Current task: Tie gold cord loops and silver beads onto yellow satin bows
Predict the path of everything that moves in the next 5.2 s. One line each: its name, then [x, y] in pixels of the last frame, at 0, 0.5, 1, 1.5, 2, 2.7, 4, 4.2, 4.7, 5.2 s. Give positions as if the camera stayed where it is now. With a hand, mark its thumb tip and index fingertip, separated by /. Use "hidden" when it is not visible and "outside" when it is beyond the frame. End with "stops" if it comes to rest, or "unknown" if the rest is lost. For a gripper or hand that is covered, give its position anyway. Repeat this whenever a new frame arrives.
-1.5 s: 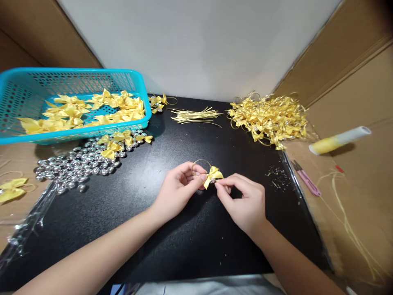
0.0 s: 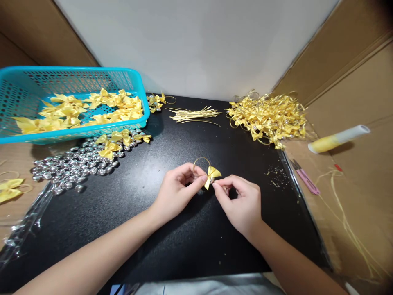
left hand: [209, 177]/[205, 182] [208, 177]/[206, 182] [205, 179]/[206, 182] [203, 181]/[207, 183] [209, 181]/[206, 179] [207, 179]/[203, 177] [210, 185]/[204, 183] [208, 183]/[203, 180] [210, 182]/[206, 181] [209, 187]/[199, 180]
right hand: [218, 184]/[217, 193] [217, 184]/[216, 192] [212, 183]/[213, 188] [210, 183]/[213, 188] [212, 182]/[213, 187] [212, 183]/[213, 189] [211, 184]/[212, 191] [211, 183]/[211, 189] [217, 181]/[217, 183] [213, 182]/[207, 186]

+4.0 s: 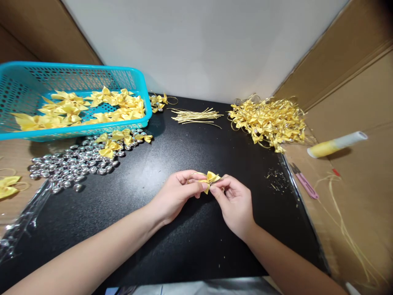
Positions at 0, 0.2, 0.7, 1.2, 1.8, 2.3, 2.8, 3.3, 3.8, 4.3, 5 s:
yellow satin bow with gold cord loop and silver bead: [210, 179] [210, 178] [209, 177] [209, 181] [208, 177] [208, 176] [203, 171] [203, 169] [198, 165] [196, 163] [198, 166]
needle with yellow thread: hidden hidden hidden hidden [218, 183] [217, 183] [217, 191] [223, 185] [216, 196] [231, 202] [240, 190]
left hand: [212, 187]/[205, 185] [210, 185]/[204, 181] [211, 184]/[207, 183] [210, 189]/[200, 181] [206, 184]/[199, 176] [205, 183]/[197, 175] [203, 176]/[193, 172] [202, 175]/[194, 171] [199, 171]/[190, 168] [197, 168]/[189, 166] [199, 173]/[193, 170]
right hand: [212, 186]/[213, 193] [212, 185]/[212, 191] [218, 183]/[218, 185] [214, 184]/[208, 188] [223, 184]/[223, 187] [228, 182]/[226, 185] [231, 195]/[232, 197] [233, 189]/[239, 185] [223, 203]/[221, 201] [277, 226]/[275, 224] [294, 207]/[290, 201]

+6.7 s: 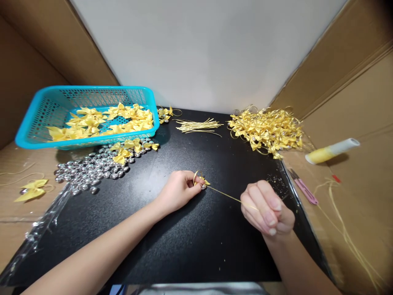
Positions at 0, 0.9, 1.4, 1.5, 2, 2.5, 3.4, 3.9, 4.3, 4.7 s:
yellow satin bow with gold cord loop and silver bead: [203, 182] [205, 183] [194, 186] [197, 189] [197, 186] [198, 187] [197, 189] [198, 181] stops
needle with yellow thread: [236, 200] [225, 191] [205, 175] [209, 188] [203, 174] hidden hidden [206, 176] [206, 172] [206, 164]
left hand: [203, 184]/[203, 189] [209, 199]/[215, 184] [199, 162]/[207, 166] [206, 170]/[210, 176] [198, 170]/[201, 178] [201, 173]/[204, 186] [204, 178]/[209, 183] [199, 178]/[203, 179] [203, 178]/[207, 176] [205, 168]/[202, 171]
right hand: [277, 211]/[278, 216] [242, 185]/[238, 184] [204, 187]/[205, 187] [204, 182]/[203, 182] [206, 170]/[203, 171] [207, 174]/[198, 168] [204, 174]/[202, 178] [212, 176]/[213, 181] [209, 175]/[210, 181] [210, 163]/[211, 167]

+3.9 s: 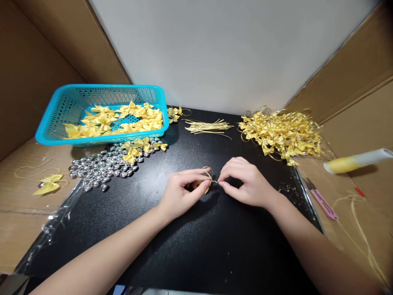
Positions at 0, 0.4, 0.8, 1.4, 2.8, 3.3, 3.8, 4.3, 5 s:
yellow satin bow with gold cord loop and silver bead: [206, 185] [205, 182] [205, 182] [205, 180] [203, 188] [202, 189] [199, 190] [202, 188] [203, 188]
pink thread snips: [322, 200] [322, 200] [322, 200] [322, 200] [322, 200] [322, 200] [322, 200] [322, 200] [247, 224]
needle with yellow thread: [215, 181] [215, 177] [215, 168] [218, 166] [207, 176] [209, 176] [211, 175] [215, 172] [223, 169]
left hand: [208, 182]/[212, 183] [212, 183]/[215, 181] [214, 172]/[211, 174] [216, 171]/[215, 170] [207, 181]/[202, 176] [206, 182]/[199, 175] [203, 183]/[193, 177] [203, 181]/[200, 180] [206, 189]/[211, 184]
right hand: [222, 181]/[222, 187] [218, 181]/[219, 186] [220, 167]/[220, 171] [223, 165]/[223, 170] [208, 180]/[205, 176] [207, 178]/[208, 181] [217, 169]/[218, 173] [224, 168]/[223, 165] unknown

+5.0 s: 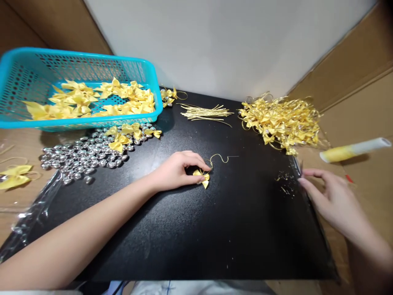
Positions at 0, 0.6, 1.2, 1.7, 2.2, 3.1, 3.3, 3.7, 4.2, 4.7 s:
yellow satin bow with gold cord loop and silver bead: [203, 178] [203, 176] [202, 176] [201, 176] [200, 175] [200, 175] [200, 174] [201, 176] [200, 180] [217, 159]
pink thread snips: [242, 213] [176, 237] [202, 218] [213, 211] [220, 176] [220, 176] [221, 173] [330, 184] [343, 195] [343, 195]
left hand: [206, 179]/[211, 173] [206, 177]/[210, 172] [205, 177]/[210, 170] [205, 177]/[210, 170] [204, 176]/[211, 169] [204, 177]/[211, 169] [204, 176]/[212, 168] [199, 161]/[201, 153] [198, 166]/[191, 174] [206, 156]/[201, 160]

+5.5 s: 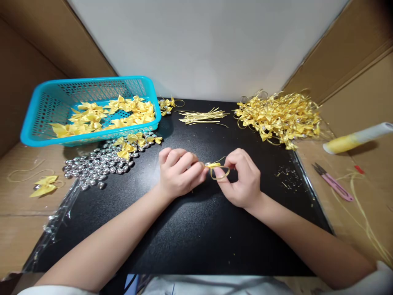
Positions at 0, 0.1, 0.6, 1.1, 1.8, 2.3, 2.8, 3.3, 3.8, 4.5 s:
left hand: [206, 167]/[198, 172] [208, 169]/[199, 173] [211, 170]/[200, 172] [208, 168]/[202, 173] [210, 168]/[205, 169] [210, 167]/[205, 171] [208, 165]/[207, 168] [211, 168]/[208, 169] [207, 164]/[204, 171] [209, 168]/[206, 176]
right hand: [219, 168]/[221, 172] [215, 169]/[218, 175] [213, 170]/[215, 174] [213, 173]/[223, 183] [212, 170]/[213, 181] [214, 166]/[220, 179] [216, 167]/[219, 178] [216, 165]/[219, 175] [216, 163]/[220, 173] [214, 163]/[217, 174]

